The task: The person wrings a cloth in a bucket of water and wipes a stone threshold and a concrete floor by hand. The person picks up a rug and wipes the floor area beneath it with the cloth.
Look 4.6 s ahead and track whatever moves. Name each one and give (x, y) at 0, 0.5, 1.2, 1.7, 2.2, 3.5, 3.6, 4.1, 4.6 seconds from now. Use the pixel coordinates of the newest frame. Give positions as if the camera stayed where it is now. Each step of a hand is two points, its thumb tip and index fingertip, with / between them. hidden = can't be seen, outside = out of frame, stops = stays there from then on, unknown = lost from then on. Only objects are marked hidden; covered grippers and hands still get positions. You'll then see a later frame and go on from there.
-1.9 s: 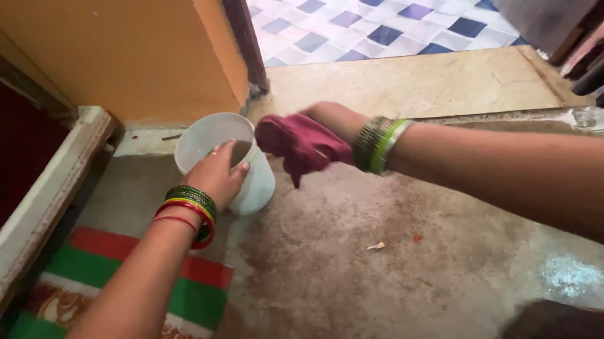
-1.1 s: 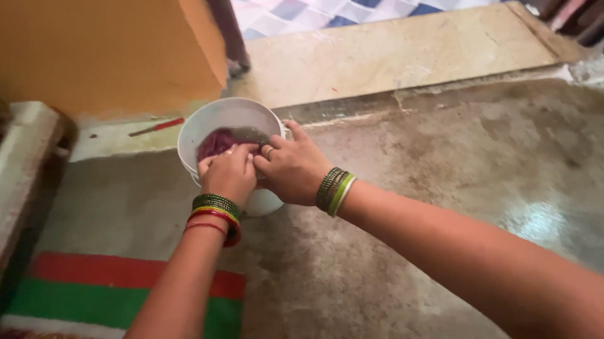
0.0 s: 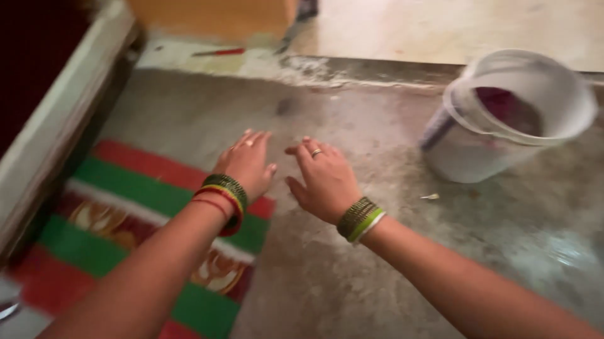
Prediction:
red and green striped rug: (151, 245) (136, 248) (221, 206) (263, 187) (250, 184) (297, 104) (319, 80) outside (465, 38)
left hand: (273, 168)/(266, 135) (218, 242)/(214, 207) (233, 221)/(226, 185) (232, 191)/(214, 168) (207, 207)/(153, 197) (262, 80)/(250, 65) (281, 53)/(267, 32) outside outside
right hand: (290, 180)/(292, 148) (244, 240)/(257, 203) (318, 151)/(316, 139) (339, 181)/(359, 158) (324, 205)/(344, 148) (355, 108)/(357, 71) (387, 61)/(391, 24) outside outside

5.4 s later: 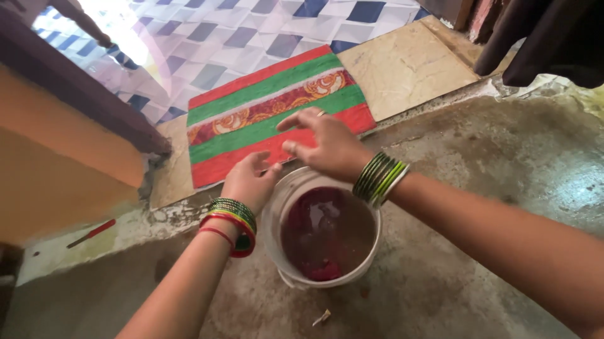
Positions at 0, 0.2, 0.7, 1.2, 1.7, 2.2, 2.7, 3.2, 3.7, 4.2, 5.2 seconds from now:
maroon cloth: (313, 231) (313, 231) (313, 231) (276, 281) outside outside outside outside outside outside outside
white plastic bucket: (323, 229) (323, 229) (321, 223) (275, 263) outside outside stops
left hand: (280, 166)/(266, 152) (276, 191)/(278, 174) (305, 245)/(307, 244) (276, 306)/(257, 284) outside outside outside outside outside outside outside
right hand: (286, 148)/(283, 129) (271, 196)/(267, 177) (317, 257)/(307, 229) (282, 303)/(283, 289) outside outside outside outside outside outside outside

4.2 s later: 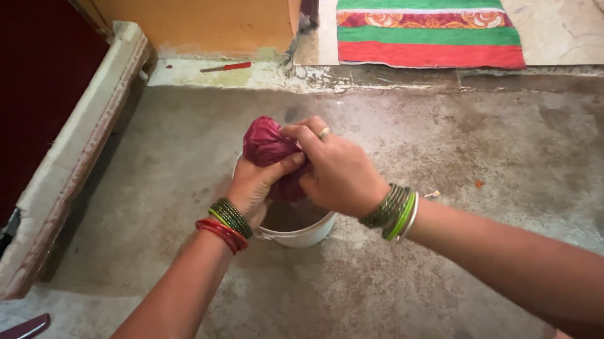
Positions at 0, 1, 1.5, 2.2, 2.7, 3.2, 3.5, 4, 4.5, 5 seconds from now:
maroon cloth: (274, 153) (282, 186) (293, 180) (285, 182) (290, 182) (288, 180) (289, 179) (336, 143) (506, 77) (528, 47)
white plastic bucket: (285, 193) (285, 193) (285, 193) (285, 193) (285, 193) (285, 193) (290, 189) (319, 173) (464, 124) (468, 120)
left hand: (299, 159)/(292, 140) (304, 182)/(301, 169) (303, 194)/(287, 179) (306, 186)/(302, 156) (297, 175)/(282, 158) (277, 194)/(276, 161) (275, 196)/(276, 165) (317, 165)/(312, 133) (477, 105)/(478, 69) (490, 76)/(488, 35)
right hand: (309, 170)/(288, 130) (290, 169)/(246, 169) (295, 184)/(290, 166) (287, 169)/(247, 153) (291, 176)/(287, 161) (297, 198)/(301, 179) (296, 202)/(303, 186) (328, 158)/(326, 131) (476, 102)/(482, 71) (487, 75)/(503, 29)

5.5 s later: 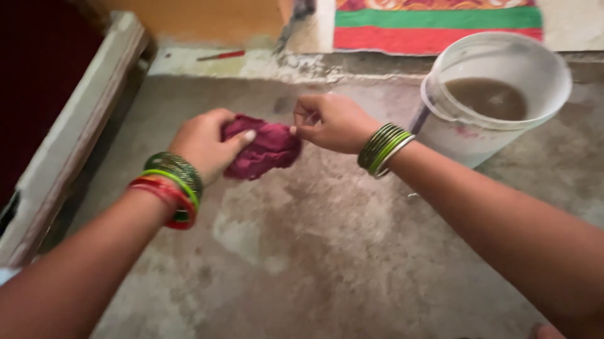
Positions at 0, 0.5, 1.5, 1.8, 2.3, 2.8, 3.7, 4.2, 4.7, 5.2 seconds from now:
maroon cloth: (262, 147) (216, 184) (165, 189) (150, 170) (215, 216) (338, 164) (149, 249) (320, 110) (185, 103) (151, 133)
left hand: (247, 137)/(237, 125) (202, 176)/(199, 143) (165, 147)/(168, 143) (129, 160)/(128, 140) (153, 231)/(149, 207) (147, 223)/(124, 203) (131, 197)/(113, 190) (165, 191)/(140, 163) (162, 193)/(138, 163) (161, 191)/(131, 167)
right hand: (294, 134)/(304, 119) (226, 185)/(235, 154) (214, 171)/(212, 157) (187, 131)/(185, 120) (186, 254)/(190, 211) (339, 161)/(356, 139) (130, 260)/(118, 240) (313, 107)/(331, 86) (172, 125)/(176, 95) (137, 160)/(129, 139)

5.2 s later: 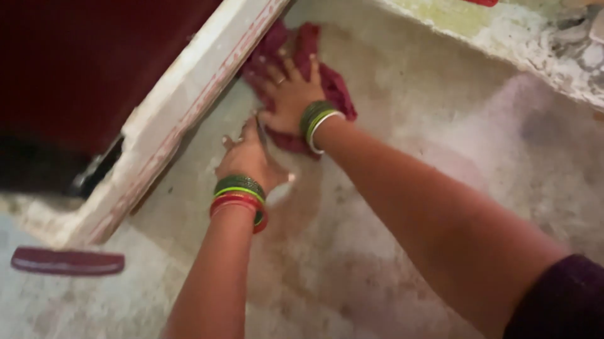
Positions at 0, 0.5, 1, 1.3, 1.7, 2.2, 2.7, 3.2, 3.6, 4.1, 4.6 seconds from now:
maroon cloth: (297, 85) (193, 289) (436, 161) outside (432, 271) outside outside outside outside stops
white plastic bucket: outside outside outside outside outside outside outside outside outside outside (599, 251)
dark purple comb: (68, 262) (58, 288) outside hidden hidden hidden hidden hidden hidden hidden hidden
left hand: (286, 178)/(250, 122) (192, 248)/(185, 215) (316, 214)/(305, 176) (358, 232)/(338, 165) (345, 189)/(333, 161) outside outside outside outside outside outside
right hand: (262, 115)/(256, 77) outside/(157, 331) (427, 166)/(427, 123) (598, 270)/outside (377, 296)/(396, 244) outside outside outside outside outside outside

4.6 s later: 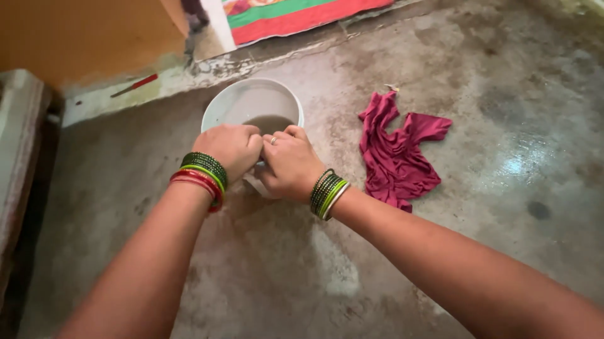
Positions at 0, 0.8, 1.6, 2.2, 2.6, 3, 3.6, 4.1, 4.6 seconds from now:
maroon cloth: (398, 153) (408, 142) (516, 79) (490, 67) outside (511, 143) (518, 194) outside outside
white plastic bucket: (255, 134) (228, 170) stops
left hand: (254, 138)/(253, 149) (377, 146)/(365, 133) (394, 127)/(375, 70) (390, 133)/(382, 87) (388, 129)/(382, 97) (450, 145)/(450, 113) (471, 147)/(464, 117) (588, 193)/(588, 153) outside
right hand: (251, 172)/(258, 156) (373, 181)/(381, 148) (478, 76)/(513, 69) (473, 73)/(494, 56) outside (459, 176)/(493, 150) (507, 173)/(517, 149) outside outside

